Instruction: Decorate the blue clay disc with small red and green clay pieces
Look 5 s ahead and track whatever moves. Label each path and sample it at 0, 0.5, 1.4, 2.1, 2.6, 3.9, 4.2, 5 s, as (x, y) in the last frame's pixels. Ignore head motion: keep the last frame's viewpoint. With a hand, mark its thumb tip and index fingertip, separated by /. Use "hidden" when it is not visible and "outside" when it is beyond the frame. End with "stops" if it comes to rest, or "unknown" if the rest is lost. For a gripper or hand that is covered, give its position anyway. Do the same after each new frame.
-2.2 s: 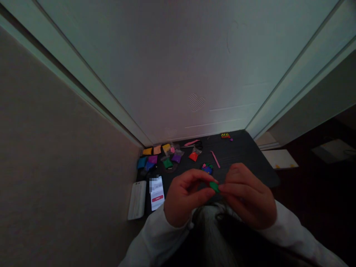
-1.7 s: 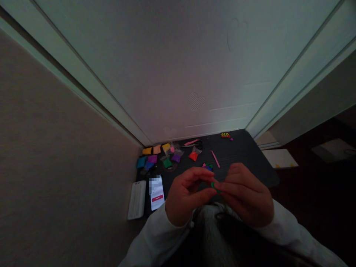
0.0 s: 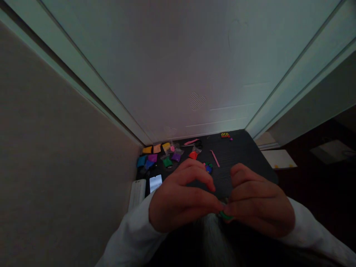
small green clay piece: (225, 214) (224, 214) (223, 207) (222, 204) (223, 202) (221, 201) (222, 201) (220, 183)
left hand: (214, 211)/(223, 211) (214, 210)/(223, 211) (212, 207)/(220, 207) (215, 205)/(220, 204) (215, 203)/(219, 200) (214, 202)/(221, 197) (214, 202)/(221, 201) (210, 191)/(213, 181)
right hand: (234, 214)/(225, 214) (235, 220)/(227, 217) (230, 217)/(225, 206) (227, 212)/(223, 204) (226, 210)/(224, 201) (228, 208)/(223, 202) (229, 206)/(223, 200) (226, 187)/(224, 182)

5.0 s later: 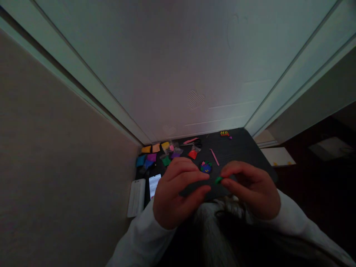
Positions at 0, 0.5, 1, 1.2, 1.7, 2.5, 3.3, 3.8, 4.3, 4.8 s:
small green clay piece: (218, 180) (216, 181) (217, 182) (217, 181) (216, 182) (195, 166) (203, 170) (204, 166) (202, 164) (201, 162)
left hand: (208, 189)/(211, 179) (208, 186)/(214, 179) (210, 186)/(216, 181) (210, 187)/(215, 179) (209, 187)/(215, 179) (189, 173)/(194, 165) (198, 175)/(199, 164) (199, 173)/(202, 167) (196, 170)/(199, 164) (196, 168)/(199, 163)
right hand: (224, 185)/(222, 179) (222, 190)/(220, 180) (223, 189)/(218, 182) (222, 188)/(220, 182) (222, 188)/(219, 182) (215, 174)/(211, 169) (210, 174)/(206, 169) (209, 170)/(205, 159) (205, 168)/(200, 162) (205, 168)/(201, 159)

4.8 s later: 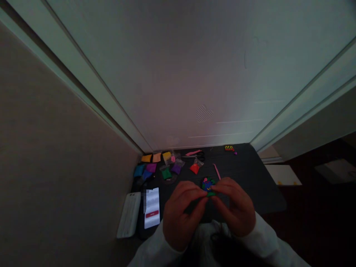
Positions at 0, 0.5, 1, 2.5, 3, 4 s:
small green clay piece: (211, 194) (212, 186) (206, 191) (209, 205) (208, 198) (210, 203)
left hand: (205, 201)/(210, 196) (198, 196)/(201, 189) (202, 198)/(206, 185) (209, 211)/(211, 202) (203, 206)/(205, 198) (199, 204)/(206, 202)
right hand: (215, 200)/(212, 191) (214, 191)/(213, 187) (210, 192)/(208, 190) (212, 205)/(209, 205) (213, 202)/(213, 199) (218, 209)/(216, 205)

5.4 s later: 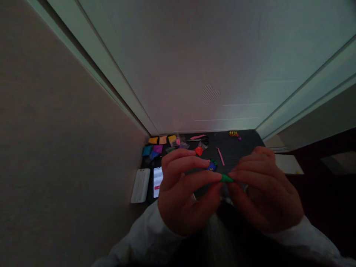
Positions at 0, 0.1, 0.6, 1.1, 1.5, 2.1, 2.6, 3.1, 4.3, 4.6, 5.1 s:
small green clay piece: (226, 179) (226, 180) (226, 179) (225, 179) (226, 180) (225, 179) (224, 175) (223, 173) (218, 171) (218, 169) (225, 168)
left hand: (214, 180)/(217, 179) (214, 181)/(216, 179) (215, 179)/(219, 178) (214, 180)/(220, 177) (213, 181)/(219, 180) (212, 180)/(220, 179) (211, 178)/(216, 175) (210, 178)/(216, 175) (211, 174)/(215, 168) (210, 171)/(215, 165) (214, 172)/(221, 166)
right hand: (230, 183)/(232, 179) (229, 183)/(231, 179) (230, 183)/(230, 180) (230, 183)/(228, 178) (229, 187)/(229, 178) (229, 184)/(225, 176) (225, 181)/(223, 171) (226, 179)/(223, 171) (224, 178)/(221, 171) (227, 176)/(223, 169) (234, 175)/(231, 169)

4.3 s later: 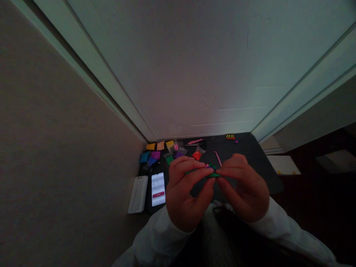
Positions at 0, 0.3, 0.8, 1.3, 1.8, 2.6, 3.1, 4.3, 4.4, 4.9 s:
small green clay piece: (215, 175) (214, 173) (221, 173) (254, 167) (289, 141) (300, 148) (281, 139) (249, 134) (249, 134) (246, 136)
left hand: (208, 179)/(211, 173) (207, 176)/(212, 170) (212, 176)/(217, 170) (240, 170)/(249, 167) (277, 151)/(283, 141) (300, 155)/(303, 144) (286, 143)/(279, 139) (251, 136)/(248, 135) (250, 136)/(247, 135) (249, 138)/(245, 137)
right hand: (221, 182)/(217, 175) (223, 180)/(219, 173) (230, 179)/(226, 173) (262, 172)/(263, 167) (296, 145)/(297, 141) (302, 147)/(301, 153) (289, 148)/(292, 140) (256, 137)/(255, 134) (255, 138)/(254, 135) (254, 140)/(252, 137)

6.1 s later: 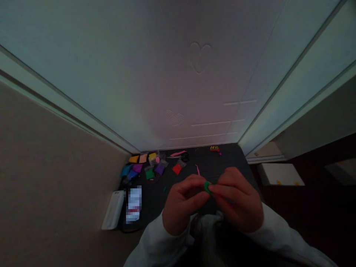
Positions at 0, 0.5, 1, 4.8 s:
small green clay piece: (207, 187) (210, 193) (210, 195) (158, 192)
left hand: (208, 195)/(209, 187) (213, 203)/(214, 194) (210, 203)/(211, 195) (154, 190)/(155, 188)
right hand: (216, 195)/(208, 189) (219, 203)/(214, 198) (219, 206)/(215, 196) (215, 193)/(211, 188)

